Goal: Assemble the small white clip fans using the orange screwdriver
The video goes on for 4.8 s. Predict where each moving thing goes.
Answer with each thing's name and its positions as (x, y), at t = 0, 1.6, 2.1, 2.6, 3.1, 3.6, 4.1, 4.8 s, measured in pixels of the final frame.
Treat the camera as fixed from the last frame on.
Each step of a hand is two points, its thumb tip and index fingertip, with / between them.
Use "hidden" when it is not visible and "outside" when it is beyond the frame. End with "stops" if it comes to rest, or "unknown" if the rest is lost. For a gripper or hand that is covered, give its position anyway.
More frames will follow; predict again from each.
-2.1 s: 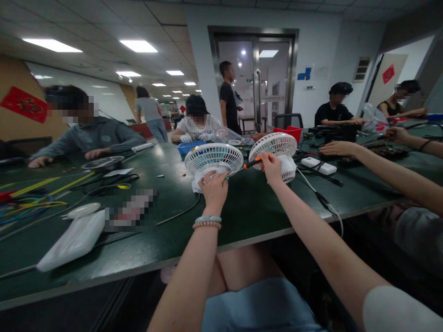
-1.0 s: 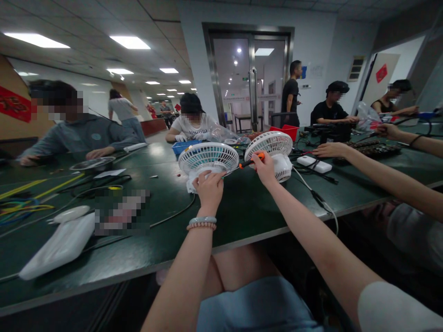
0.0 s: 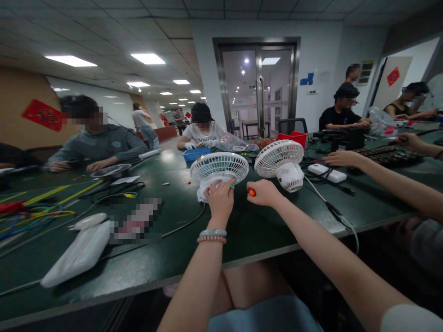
left hand: (231, 188)/(235, 181) (205, 183)/(200, 185) (210, 183)/(187, 182) (219, 183)/(192, 181) (218, 184)/(190, 181) (217, 184)/(190, 183) (205, 182)/(189, 185) (201, 183)/(201, 188)
right hand: (250, 196)/(249, 192) (222, 183)/(230, 185) (237, 199)/(235, 184) (237, 199)/(231, 187) (236, 200)/(231, 191) (236, 201)/(231, 187) (233, 200)/(232, 193) (237, 198)/(235, 196)

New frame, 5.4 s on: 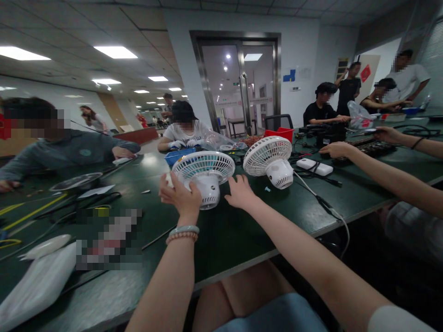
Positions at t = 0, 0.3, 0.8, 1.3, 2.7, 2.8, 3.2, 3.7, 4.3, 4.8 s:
small teal knob: (267, 189) (267, 189) hidden hidden hidden hidden hidden (263, 177) stops
left hand: (194, 185)/(175, 174) (211, 185)/(199, 168) (232, 187)/(231, 170) (272, 191)/(271, 181) (266, 188)/(267, 189) (266, 188)/(267, 189) (266, 188)/(265, 186) (264, 179)/(266, 177) stops
right hand: (228, 198)/(231, 182) (236, 211)/(233, 201) (241, 172)/(238, 168) (272, 163)/(269, 159) (269, 171)/(286, 158) stops

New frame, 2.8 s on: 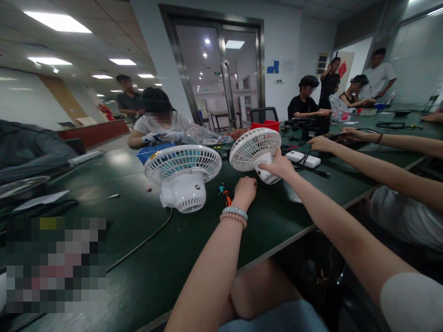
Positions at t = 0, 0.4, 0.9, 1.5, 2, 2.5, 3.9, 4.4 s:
left hand: (256, 185)/(257, 186) (256, 185)/(255, 183) (255, 176)/(256, 174) (254, 176)/(256, 172) (254, 176)/(257, 172) (256, 175)/(257, 172) stops

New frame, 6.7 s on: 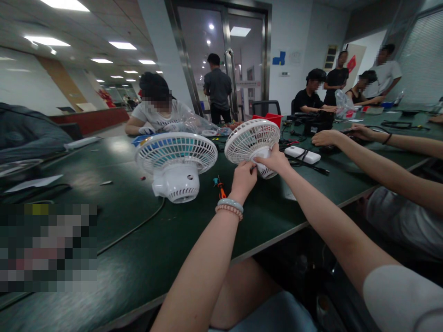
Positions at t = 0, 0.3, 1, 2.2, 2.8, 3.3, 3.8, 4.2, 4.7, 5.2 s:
left hand: (254, 168)/(257, 168) (252, 168)/(255, 162) (251, 168)/(256, 166) (252, 168)/(253, 163) (252, 167)/(251, 161) (244, 175)/(246, 173) (247, 177)/(249, 178) (247, 168)/(250, 168) stops
right hand: (255, 159)/(272, 148) (256, 159)/(273, 148) (255, 159)/(271, 148) (260, 156)/(257, 157) (257, 167)/(253, 166) stops

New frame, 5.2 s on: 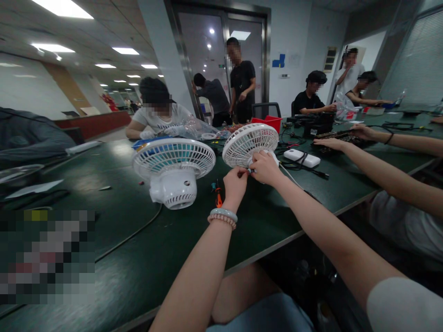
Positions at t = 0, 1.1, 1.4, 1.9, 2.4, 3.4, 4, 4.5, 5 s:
orange and black screwdriver: (219, 197) (219, 197) (219, 197) (219, 197) (219, 197) (203, 176) (220, 181) stops
left hand: (246, 173)/(248, 174) (245, 175)/(249, 173) (245, 175)/(250, 174) (246, 175)/(249, 174) (242, 180)/(242, 175) (204, 175)/(200, 174) (216, 176)/(210, 173) (219, 177)/(213, 173) (208, 182)/(198, 173)

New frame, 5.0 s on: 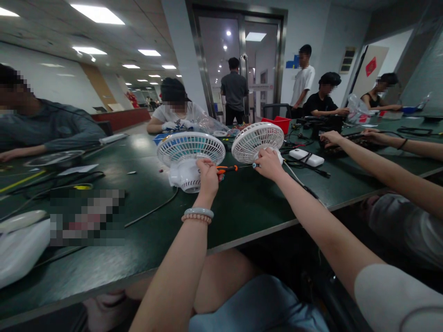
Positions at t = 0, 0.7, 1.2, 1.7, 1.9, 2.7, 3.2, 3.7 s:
left hand: (217, 170)/(209, 162) (216, 163)/(217, 166) (215, 165)/(217, 166) (213, 165)/(219, 160) stops

